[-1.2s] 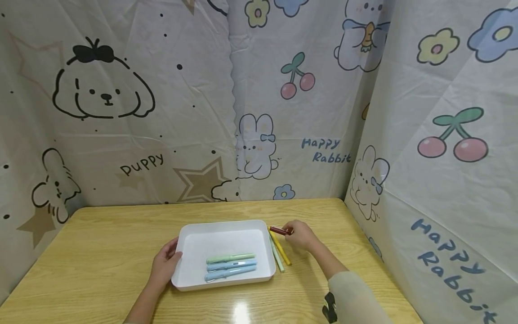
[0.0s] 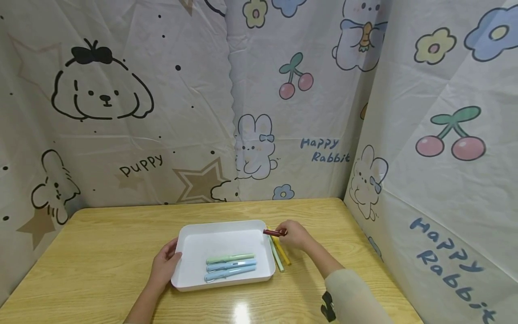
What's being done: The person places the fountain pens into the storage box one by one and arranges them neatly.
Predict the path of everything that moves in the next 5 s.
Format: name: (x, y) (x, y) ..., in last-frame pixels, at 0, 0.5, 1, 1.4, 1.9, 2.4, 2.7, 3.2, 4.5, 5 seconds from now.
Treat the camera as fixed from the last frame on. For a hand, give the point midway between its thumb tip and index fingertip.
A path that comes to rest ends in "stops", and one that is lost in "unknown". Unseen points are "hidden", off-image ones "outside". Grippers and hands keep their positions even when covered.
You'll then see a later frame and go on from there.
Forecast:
dark red fountain pen: (282, 234) (279, 235) (275, 235) (271, 235) (265, 235) (259, 237) (255, 237) (250, 238) (238, 242) (234, 245)
right hand: (278, 234) (274, 234) (269, 234) (265, 235) (259, 236) (253, 237) (250, 237) (245, 239) (234, 243) (231, 245)

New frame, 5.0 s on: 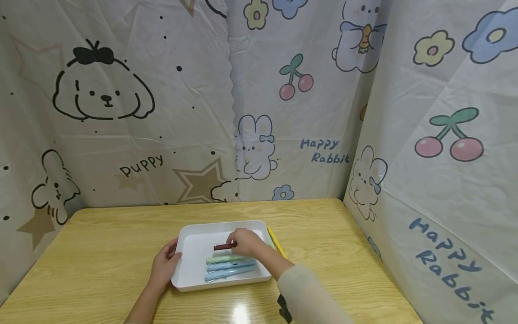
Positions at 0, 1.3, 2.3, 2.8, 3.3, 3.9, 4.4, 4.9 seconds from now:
right hand: (231, 245) (226, 248) (226, 249) (227, 248) (227, 248) (229, 243) (235, 236) (248, 227)

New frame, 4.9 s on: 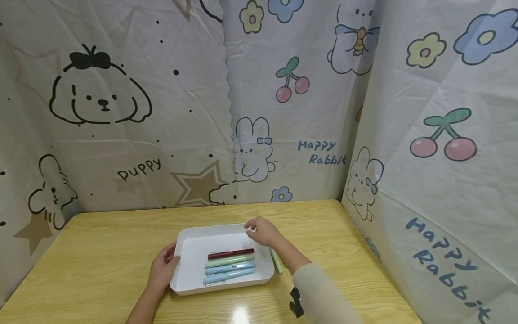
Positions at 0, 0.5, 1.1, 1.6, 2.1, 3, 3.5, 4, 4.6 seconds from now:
right hand: (246, 229) (260, 223) (271, 225) (275, 230) (274, 236) (273, 240) (274, 241) (275, 241) (280, 238)

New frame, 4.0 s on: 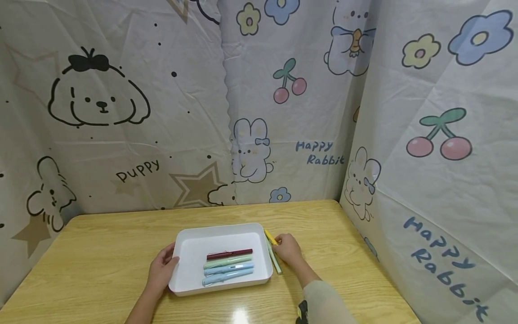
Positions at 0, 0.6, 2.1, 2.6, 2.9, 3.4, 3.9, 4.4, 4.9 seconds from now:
yellow fountain pen: (278, 246) (282, 242) (287, 232) (282, 231) (280, 231) (277, 231) (270, 231) (263, 232) (255, 233)
right hand: (274, 241) (279, 239) (284, 231) (279, 230) (276, 230) (273, 230) (267, 230) (259, 230) (251, 232)

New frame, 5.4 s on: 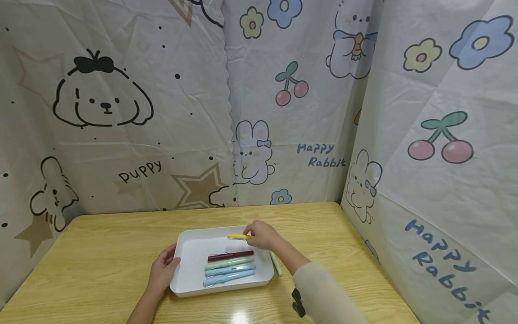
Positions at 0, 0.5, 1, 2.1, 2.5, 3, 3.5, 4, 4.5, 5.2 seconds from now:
yellow fountain pen: (248, 238) (243, 240) (241, 242) (239, 247) stops
right hand: (246, 236) (240, 239) (238, 241) (235, 245) (236, 246) (236, 247) (234, 248) (235, 248) (236, 243) (238, 233)

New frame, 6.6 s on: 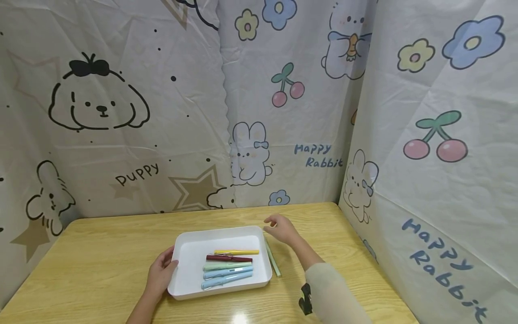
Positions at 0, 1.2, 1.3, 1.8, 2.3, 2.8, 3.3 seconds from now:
right hand: (264, 223) (268, 236) (268, 237) (267, 241) (266, 244) stops

